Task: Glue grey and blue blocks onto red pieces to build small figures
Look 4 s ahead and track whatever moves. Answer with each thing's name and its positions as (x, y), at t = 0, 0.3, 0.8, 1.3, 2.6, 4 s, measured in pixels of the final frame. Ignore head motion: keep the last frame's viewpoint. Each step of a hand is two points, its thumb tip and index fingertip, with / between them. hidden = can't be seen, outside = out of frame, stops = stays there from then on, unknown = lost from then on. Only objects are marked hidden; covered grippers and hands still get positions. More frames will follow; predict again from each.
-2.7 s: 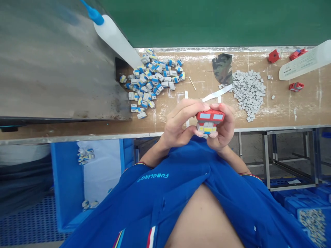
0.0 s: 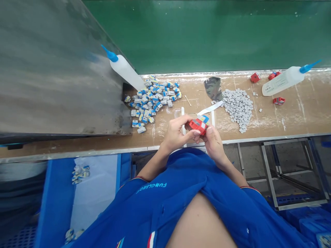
red toy figure with blue and grey block: (199, 125) (201, 126) (202, 128) (200, 129) (201, 136) (193, 138)
left hand: (202, 134)/(198, 125) (203, 146)/(205, 115) (201, 133)/(204, 118) (199, 141)/(201, 118) (198, 147)/(202, 126) (190, 151)/(193, 126)
right hand: (208, 126)/(196, 131) (207, 131)/(196, 130) (212, 131)/(197, 130) (204, 140)/(209, 119) (203, 146)/(207, 126) (194, 150)/(199, 128)

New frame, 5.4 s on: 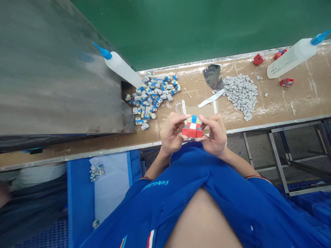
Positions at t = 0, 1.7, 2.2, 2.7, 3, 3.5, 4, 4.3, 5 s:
red toy figure with blue and grey block: (193, 127) (194, 81) (194, 56) (194, 30) stops
cotton swab: (188, 92) (188, 92) (188, 92) (188, 92) hidden hidden hidden hidden (177, 111)
left hand: (188, 140)/(190, 116) (200, 88)/(194, 80) unknown
right hand: (196, 137)/(198, 117) (208, 108)/(212, 92) (235, 108)/(232, 108) (236, 107)/(232, 107) (226, 110)/(224, 109) (206, 117)/(206, 119) (204, 117)/(205, 116) (205, 116)/(206, 119) (211, 109)/(212, 112)

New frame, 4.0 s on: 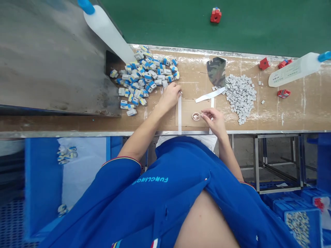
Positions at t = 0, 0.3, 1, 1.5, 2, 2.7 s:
cotton swab: hidden hidden (171, 102) (174, 102) (184, 107) (201, 113)
thin glue applicator stick: (201, 115) (201, 115) (203, 114) (201, 113) (206, 112) (207, 114)
left hand: (179, 93)/(181, 93) (180, 90)/(183, 92) (173, 100)/(172, 103) (176, 102)/(174, 101) (180, 98)/(174, 100) (195, 109)/(192, 112)
right hand: (200, 114)/(200, 113) (201, 113)/(200, 116) (208, 107)/(209, 111) (201, 108)/(202, 110) (206, 105)/(203, 104) (212, 112)/(207, 112)

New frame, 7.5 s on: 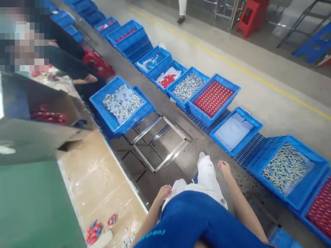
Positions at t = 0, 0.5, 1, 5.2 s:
blue tray of red pieces: (214, 99) (214, 99) (214, 99) outside
right hand: (216, 159)/(217, 160) (221, 150)/(221, 152) (220, 115)/(221, 117) unknown

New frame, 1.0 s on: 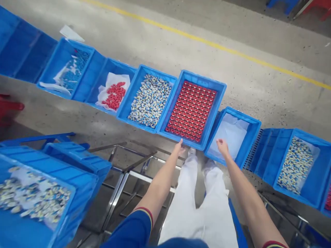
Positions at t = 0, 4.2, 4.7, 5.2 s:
blue tray of red pieces: (192, 110) outside outside outside
left hand: (183, 139)/(183, 141) outside outside outside

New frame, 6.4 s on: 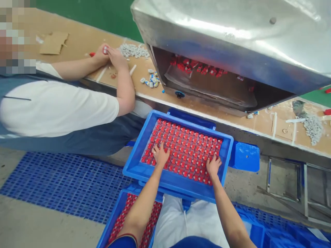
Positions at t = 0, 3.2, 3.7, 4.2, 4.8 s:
handful of red toy pieces: hidden hidden hidden (208, 49) (217, 62)
left hand: (169, 149)/(163, 142) (166, 149)/(160, 147) stops

